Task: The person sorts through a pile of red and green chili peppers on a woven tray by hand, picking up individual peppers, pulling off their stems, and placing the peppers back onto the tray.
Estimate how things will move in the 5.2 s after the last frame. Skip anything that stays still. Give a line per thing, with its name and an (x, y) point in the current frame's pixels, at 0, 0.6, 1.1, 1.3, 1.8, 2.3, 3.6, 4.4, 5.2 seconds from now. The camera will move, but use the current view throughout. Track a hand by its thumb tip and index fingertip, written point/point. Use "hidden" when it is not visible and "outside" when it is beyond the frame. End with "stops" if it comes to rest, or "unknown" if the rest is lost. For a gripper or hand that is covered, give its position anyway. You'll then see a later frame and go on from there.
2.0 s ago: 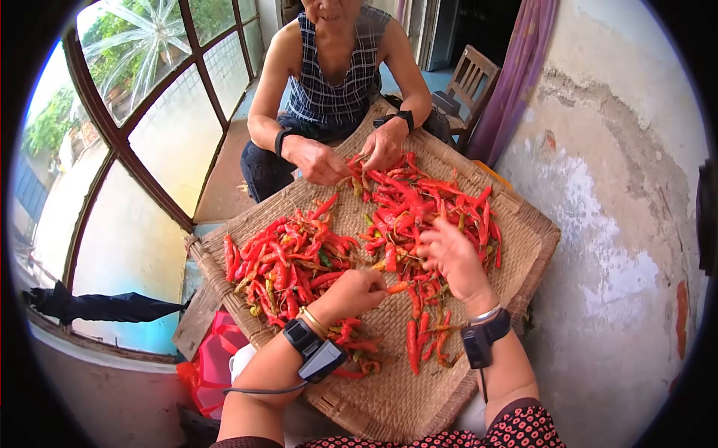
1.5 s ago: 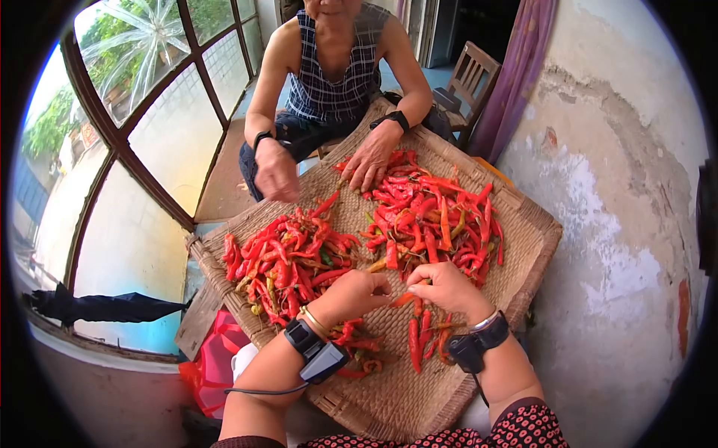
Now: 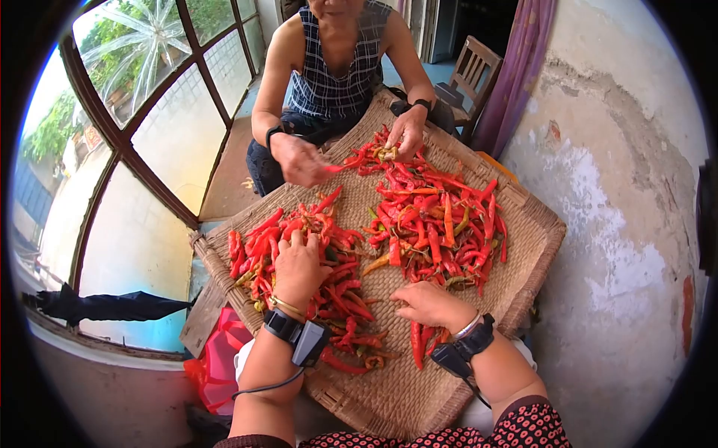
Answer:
large wrinkled red chili pepper: hidden hidden hidden hidden (384, 275) (415, 262) (400, 264) hidden hidden
bunch of red chili peppers: (317, 244) (336, 249) (363, 268) (365, 285) (374, 314) (379, 321) stops
left hand: (328, 271)/(315, 239) (355, 281)/(350, 272) (395, 301)/(397, 283) (397, 314)/(401, 299) (373, 280)/(367, 275) (387, 296)/(384, 291) (398, 267)/(404, 264) (368, 239)/(355, 216) (388, 317)/(390, 302)
right hand: (398, 313)/(394, 298) (401, 308)/(399, 294) (404, 285)/(403, 267) (395, 280)/(395, 259) (383, 288)/(386, 291) (432, 284)/(422, 288) (401, 272)/(400, 274) (419, 273)/(422, 272) (429, 299)/(434, 296)

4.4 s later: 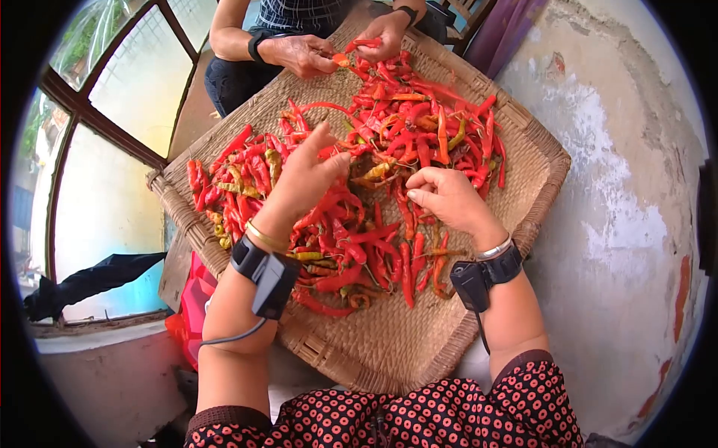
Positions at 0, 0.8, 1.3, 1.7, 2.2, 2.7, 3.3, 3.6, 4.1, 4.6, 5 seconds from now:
orange chili pepper: hidden (389, 235) (387, 211) (354, 131) (340, 136) hidden hidden hidden hidden hidden hidden
long red chili pepper: hidden hidden hidden hidden hidden hidden (401, 238) (404, 195) hidden hidden hidden
left hand: (345, 151)/(329, 125) (372, 248)/(374, 229) (375, 225)/(374, 222) (375, 199)/(378, 182) (379, 238)/(378, 230) (362, 182)/(360, 167) (375, 205)/(374, 199) (390, 229)/(392, 221) (349, 148)/(355, 143) (340, 204)/(347, 192) (384, 223)/(383, 205)
right hand: (410, 194)/(413, 192) (420, 226)/(426, 223) (419, 204)/(419, 200) (389, 244)/(387, 230) (407, 208)/(404, 211) (384, 242)/(384, 229) (404, 221)/(406, 216) (408, 186)/(407, 188) (381, 218)/(380, 209) (387, 233)/(389, 222) (404, 191)/(395, 186)

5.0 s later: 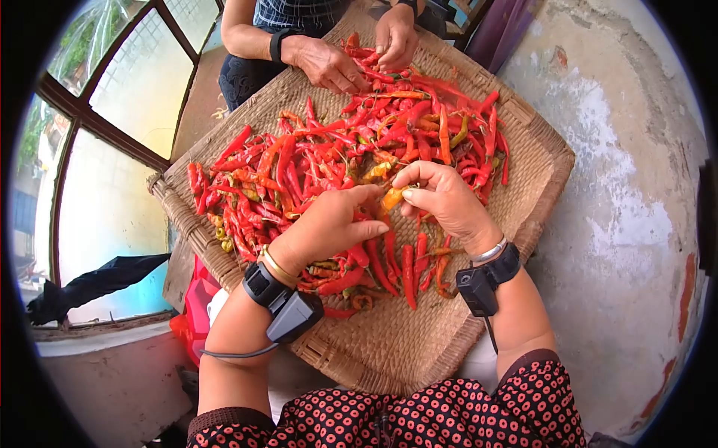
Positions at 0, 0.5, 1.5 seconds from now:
yellow chili pepper: (392, 199) (350, 121) (336, 114)
left hand: (384, 223)/(383, 205) (357, 151)/(360, 145) (344, 195)/(341, 183)
right hand: (404, 190)/(395, 185) (394, 217)/(394, 203) (411, 192)/(417, 187)

